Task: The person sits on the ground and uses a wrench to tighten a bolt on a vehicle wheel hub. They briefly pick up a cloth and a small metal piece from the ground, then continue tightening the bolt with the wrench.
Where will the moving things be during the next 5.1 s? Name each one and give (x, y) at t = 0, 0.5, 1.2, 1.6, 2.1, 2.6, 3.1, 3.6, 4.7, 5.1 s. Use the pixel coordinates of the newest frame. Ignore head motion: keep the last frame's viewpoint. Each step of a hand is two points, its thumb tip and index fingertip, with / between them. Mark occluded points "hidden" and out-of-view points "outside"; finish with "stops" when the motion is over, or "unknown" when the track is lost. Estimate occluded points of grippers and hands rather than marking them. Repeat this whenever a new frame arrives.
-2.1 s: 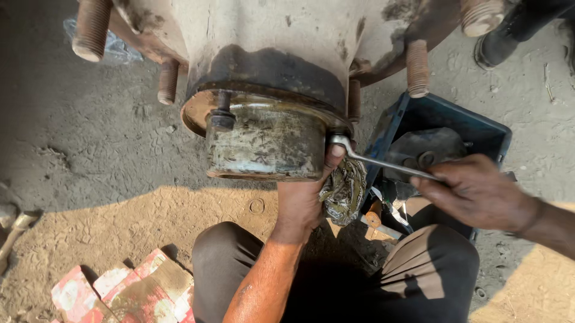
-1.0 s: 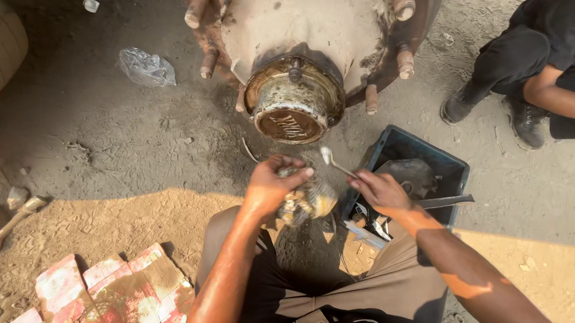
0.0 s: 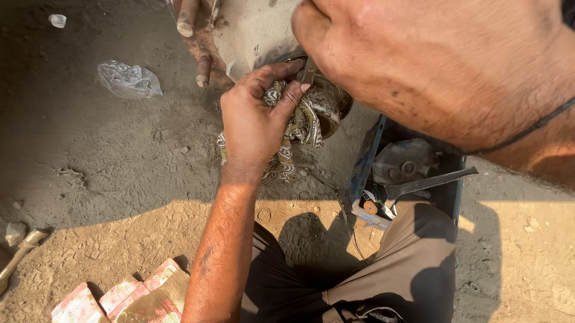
silver ring wrench: (313, 61) (373, 123) (372, 110) (377, 88) (392, 92) (346, 48) (194, 0) (345, 50) (404, 68) (367, 99)
patterned cloth rag: (287, 127) (278, 131) (282, 131) (285, 129) (286, 131) (285, 132) (274, 158) (290, 131) stops
left hand: (303, 86)/(295, 70) (309, 93)/(302, 63) (302, 91)/(299, 64) (304, 89)/(298, 68) (301, 91)/(297, 67) (308, 90)/(303, 66) (305, 86)/(295, 64) (305, 81)/(301, 60) (301, 89)/(290, 69) (300, 86)/(289, 65)
right hand: (372, 55)/(380, 30) (365, 129)/(370, 122) (452, 74)/(410, 76) (444, 14)/(399, 36) (448, 29)/(391, 54) (353, 42)/(335, 52) (312, 20)/(300, 34) (443, 50)/(398, 59) (425, 51)/(383, 62) (445, 50)/(405, 48)

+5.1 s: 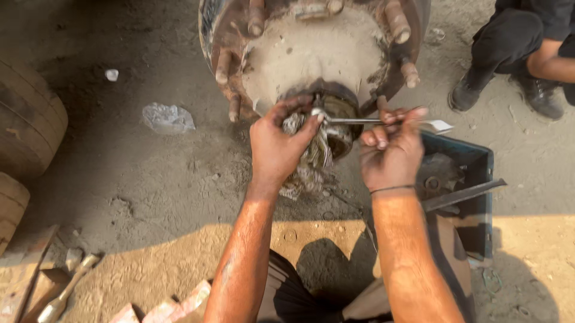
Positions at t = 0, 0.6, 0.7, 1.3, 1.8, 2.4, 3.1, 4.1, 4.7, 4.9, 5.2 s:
silver ring wrench: (377, 121) (246, 74) (218, 64) (373, 115) (371, 125) (362, 83) (396, 98) (370, 123) (358, 85) (363, 90) (371, 99)
patterned cloth rag: (307, 157) (307, 158) (302, 180) (307, 155) (308, 153) (306, 155) (307, 153) (309, 154) (306, 154) (307, 155) (306, 162)
right hand: (443, 75)/(406, 75) (356, 79)/(341, 94) (349, 67)/(339, 82) (420, 82)/(385, 94) (453, 68)/(410, 87) (415, 83)/(382, 97) (430, 65)/(386, 69) (445, 77)/(408, 92) (416, 83)/(385, 96) (437, 71)/(401, 88) (381, 77)/(363, 87)

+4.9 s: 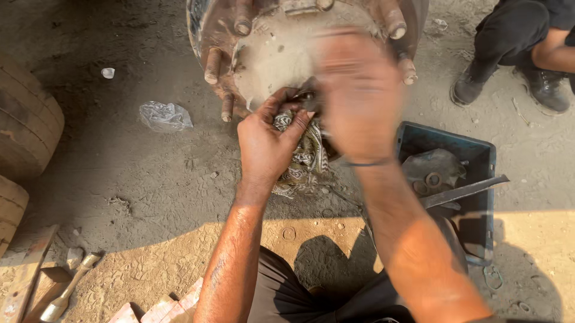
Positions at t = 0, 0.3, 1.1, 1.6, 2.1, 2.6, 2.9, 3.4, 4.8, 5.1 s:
silver ring wrench: (356, 87) (365, 96) (383, 116) (405, 90) (383, 80) (355, 76) (363, 115) (375, 114) (386, 89) hidden
right hand: (433, 66)/(396, 84) (374, 73)/(356, 84) (429, 91)/(398, 105) (414, 85)/(382, 97) (392, 69)/(363, 83) (382, 71)/(359, 86) (432, 77)/(399, 95) (446, 79)/(405, 97) (407, 56)/(374, 68) (310, 54)/(299, 57)

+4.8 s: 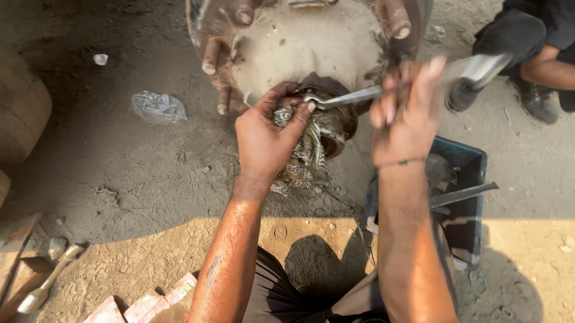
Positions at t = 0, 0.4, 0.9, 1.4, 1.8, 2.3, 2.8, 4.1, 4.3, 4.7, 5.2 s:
silver ring wrench: (391, 89) hidden hidden hidden (221, 41) (235, 39) hidden (382, 70) (368, 72) (277, 36) (305, 58)
patterned cloth rag: (299, 150) (299, 156) (301, 151) (300, 150) (300, 165) (301, 159) (301, 152) stops
left hand: (308, 106)/(293, 84) (308, 109)/(292, 88) (308, 108)/(292, 87) (307, 107)/(294, 87) (308, 107)/(296, 97) (305, 109)/(289, 86) (307, 107)/(291, 84) (310, 109)/(293, 85) stops
right hand: (415, 56)/(381, 67) (319, 46)/(307, 49) (374, 53)/(348, 61) (353, 39)/(336, 62) (419, 38)/(391, 54) (391, 55)/(374, 60) (365, 51)/(347, 60) (404, 74)/(377, 84) (403, 53)/(370, 68) (340, 54)/(340, 69) (428, 63)/(399, 74)

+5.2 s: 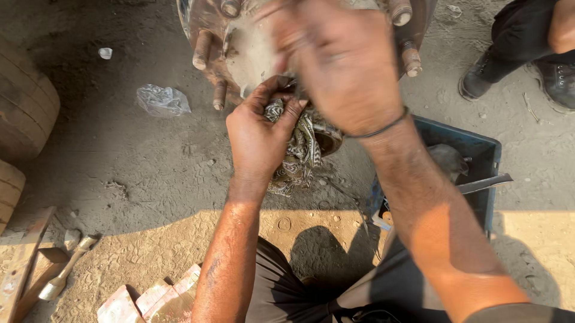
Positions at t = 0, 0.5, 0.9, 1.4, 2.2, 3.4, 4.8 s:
silver ring wrench: (296, 49) (325, 57) (293, 33) (279, 33) (402, 89) (371, 57) (360, 55)
dark hub cap bolt: hidden hidden hidden hidden (306, 93) (303, 89) (314, 78)
left hand: (305, 102)/(289, 78) (304, 101)/(290, 79) (304, 102)/(289, 76) (303, 103)/(288, 80) (305, 104)/(286, 78) (307, 99)/(290, 77) (319, 86)/(297, 64)
right hand: (427, 52)/(397, 63) (366, 37)/(349, 59) (376, 62)/(352, 63) (384, 77)/(370, 86) (442, 76)/(397, 91) (424, 45)/(382, 69) (396, 41)/(372, 62)

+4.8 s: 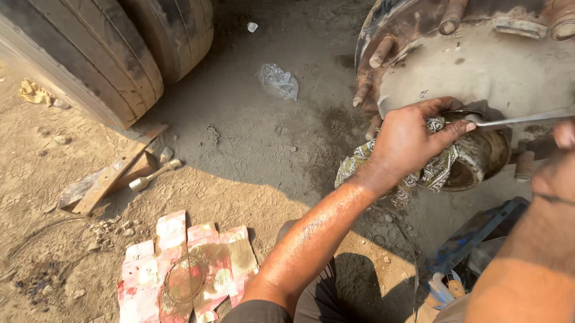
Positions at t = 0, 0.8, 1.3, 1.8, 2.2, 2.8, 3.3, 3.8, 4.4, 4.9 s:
silver ring wrench: (544, 117) (529, 111) (503, 107) (501, 102) outside (433, 34) (412, 61) (487, 41) (488, 164) (488, 209)
patterned cloth rag: (409, 175) (405, 169) (406, 168) (407, 169) (406, 169) (387, 195) (385, 189) (397, 164) (391, 167) (390, 167)
dark hub cap bolt: (473, 118) (467, 125) (471, 125) (475, 124) (478, 124) hidden hidden hidden hidden (400, 138)
left hand: (470, 128)/(452, 100) (452, 135)/(442, 107) (456, 133)/(445, 107) (459, 134)/(446, 107) (454, 134)/(445, 105) (434, 125)/(427, 107) (430, 122)/(419, 110) (435, 136)/(428, 112) (416, 140)/(410, 121) (412, 142)/(407, 124)
right hand: outside/(553, 128) outside outside outside/(548, 113) outside/(560, 133) (485, 43)/(489, 35) (434, 93)/(428, 77) (464, 60)/(450, 56) outside/(509, 57) outside

